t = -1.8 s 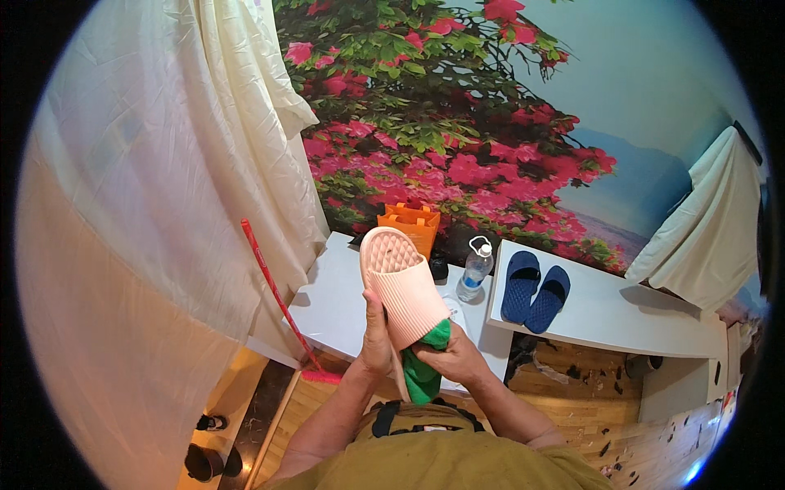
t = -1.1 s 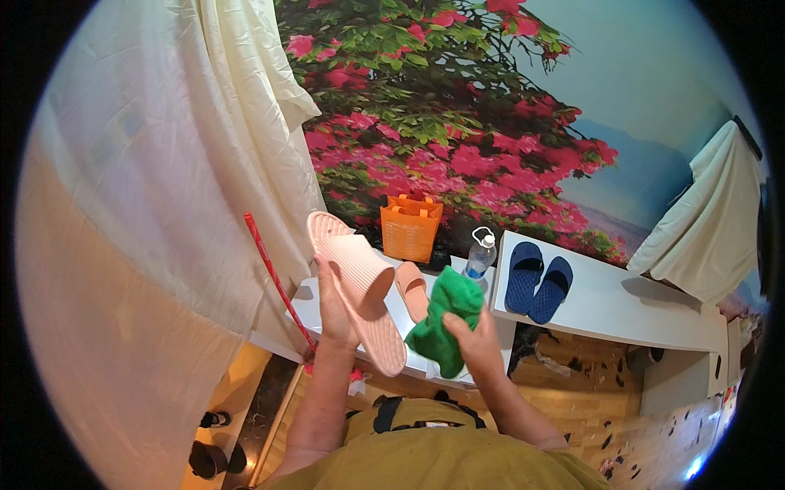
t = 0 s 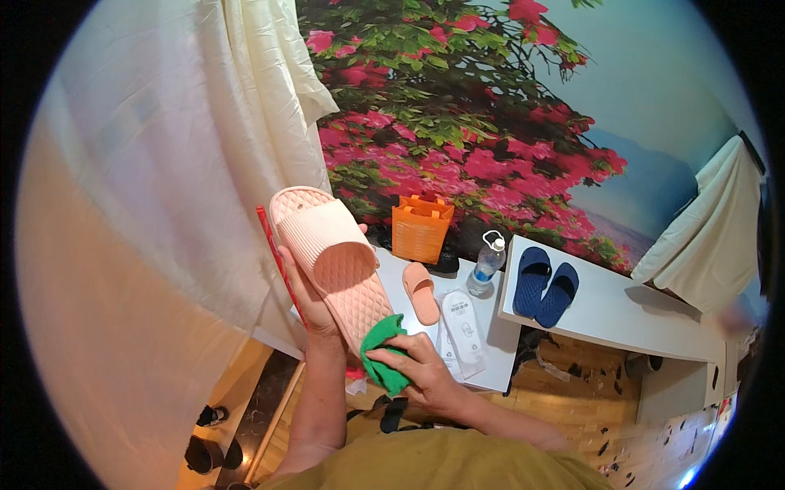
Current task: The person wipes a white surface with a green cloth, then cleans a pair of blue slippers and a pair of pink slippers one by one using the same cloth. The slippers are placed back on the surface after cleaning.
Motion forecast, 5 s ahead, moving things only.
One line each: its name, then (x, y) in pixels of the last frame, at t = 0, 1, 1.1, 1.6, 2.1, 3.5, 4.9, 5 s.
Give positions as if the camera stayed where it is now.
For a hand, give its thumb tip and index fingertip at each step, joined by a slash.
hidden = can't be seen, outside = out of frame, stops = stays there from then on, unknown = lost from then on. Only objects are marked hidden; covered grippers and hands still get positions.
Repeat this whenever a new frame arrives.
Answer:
pink slipper: (334, 266) (403, 229) (392, 230) (375, 231) (354, 232) (421, 276) (400, 253) (403, 256)
green cloth: (385, 352) (446, 296) (434, 297) (402, 320) (386, 309) (491, 229) (428, 323) (460, 309)
left hand: (278, 250)/(330, 217) (368, 283)/(348, 262) (394, 291)/(370, 261) (359, 260)/(360, 219) (345, 246)/(338, 209) (420, 290)/(415, 241) (347, 256)/(391, 221) (348, 258)/(396, 223)
right hand: (398, 376)/(373, 352) (418, 305)/(448, 268) (413, 308)/(444, 271) (382, 333)/(409, 297) (368, 332)/(393, 283) (463, 246)/(497, 208) (425, 335)/(436, 304) (458, 310)/(472, 282)

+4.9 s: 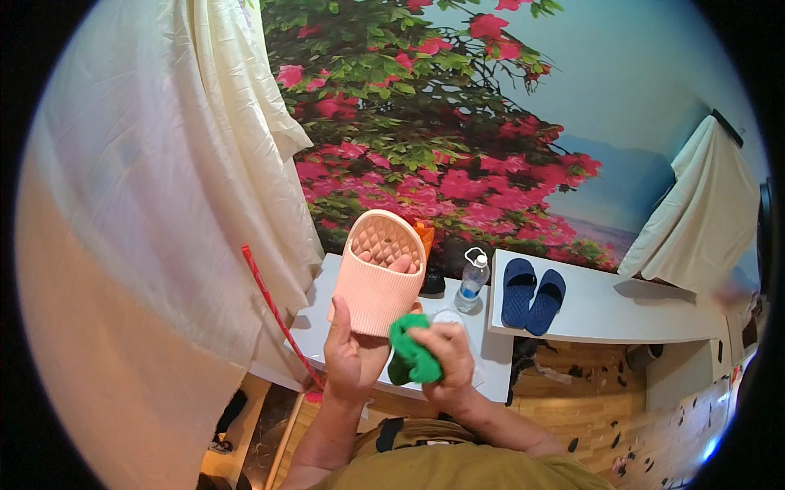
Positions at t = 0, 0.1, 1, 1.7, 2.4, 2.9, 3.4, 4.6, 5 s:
pink slipper: (379, 284) (382, 287) (376, 325) (397, 323) (380, 342) (362, 321) (377, 334) (431, 273) (402, 289)
green cloth: (413, 347) (442, 331) (453, 289) (493, 307) (446, 328) (479, 306) (414, 354) (433, 358) (409, 387)
left hand: (329, 292)/(368, 255) (330, 294)/(372, 256) (408, 337)/(384, 301) (387, 320)/(414, 301) (411, 352)/(418, 330) (429, 332)/(428, 311) (407, 348)/(402, 315) (408, 316)/(408, 294) (405, 303)/(430, 290)
right hand: (412, 358)/(418, 329) (440, 332)/(450, 304) (446, 311)/(446, 274) (481, 309)/(499, 285) (424, 346)/(431, 323) (472, 300)/(479, 277) (397, 369)/(405, 340) (456, 320)/(439, 313) (438, 330)/(408, 323)

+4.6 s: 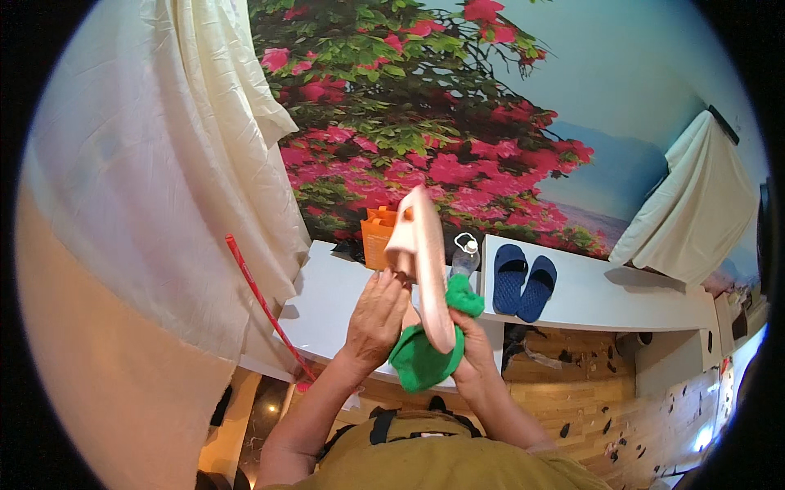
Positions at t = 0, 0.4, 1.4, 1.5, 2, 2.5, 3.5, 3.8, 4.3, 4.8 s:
pink slipper: (423, 261) (394, 278) (369, 263) (360, 262) (389, 268) (407, 272) (348, 278) (359, 279) (357, 290) (363, 286)
green cloth: (427, 349) (404, 381) (404, 325) (400, 330) (423, 312) (428, 333) (423, 322) (395, 314) (453, 307) (417, 305)
left hand: (401, 306)/(400, 283) (398, 293)/(422, 278) (373, 289)/(367, 259) (368, 287)/(365, 257) (384, 287)/(370, 255) (400, 301)/(393, 272) (313, 280)/(362, 267) (324, 290)/(373, 268) (356, 308)/(360, 273) (369, 309)/(368, 286)
right hand: (451, 309)/(433, 302) (432, 321)/(401, 314) (404, 353)/(420, 287) (407, 355)/(416, 298) (405, 317)/(432, 290) (425, 292)/(424, 276) (423, 332)/(423, 304) (401, 346)/(394, 314) (465, 308)/(461, 275) (412, 331)/(418, 297)

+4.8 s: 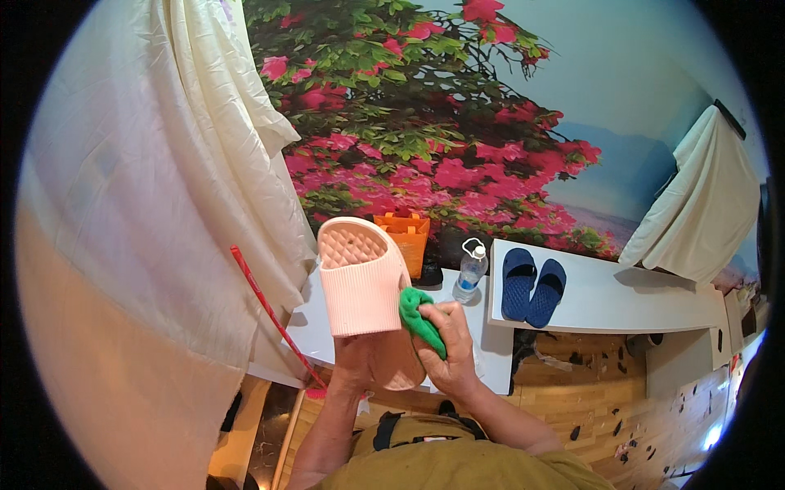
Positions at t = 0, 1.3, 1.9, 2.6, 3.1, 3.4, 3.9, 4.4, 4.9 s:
pink slipper: (367, 298) (428, 363) (452, 299) (581, 285) (574, 298) stops
pink slipper: (407, 304) (407, 304) (407, 304) (407, 304) (407, 304) (408, 306) (401, 302) (385, 284) (454, 272)
green cloth: (421, 318) (462, 316) (491, 352) (573, 330) (495, 372) (490, 375) (473, 369) (465, 310) (474, 237)
left hand: (373, 322)/(372, 299) (410, 377)/(416, 357) (464, 312)/(460, 299) (458, 359)/(456, 357) (413, 342)/(408, 345) (408, 322)/(394, 326) (392, 311)/(391, 313) (385, 294)/(394, 295) (451, 272)/(438, 258)
right hand: (416, 345)/(421, 311) (465, 321)/(471, 302) (480, 353)/(479, 339) (580, 311)/(576, 317) (502, 366)/(496, 365) (493, 372)/(493, 367) (476, 364)/(478, 360) (471, 306)/(470, 296) (470, 259)/(479, 225)

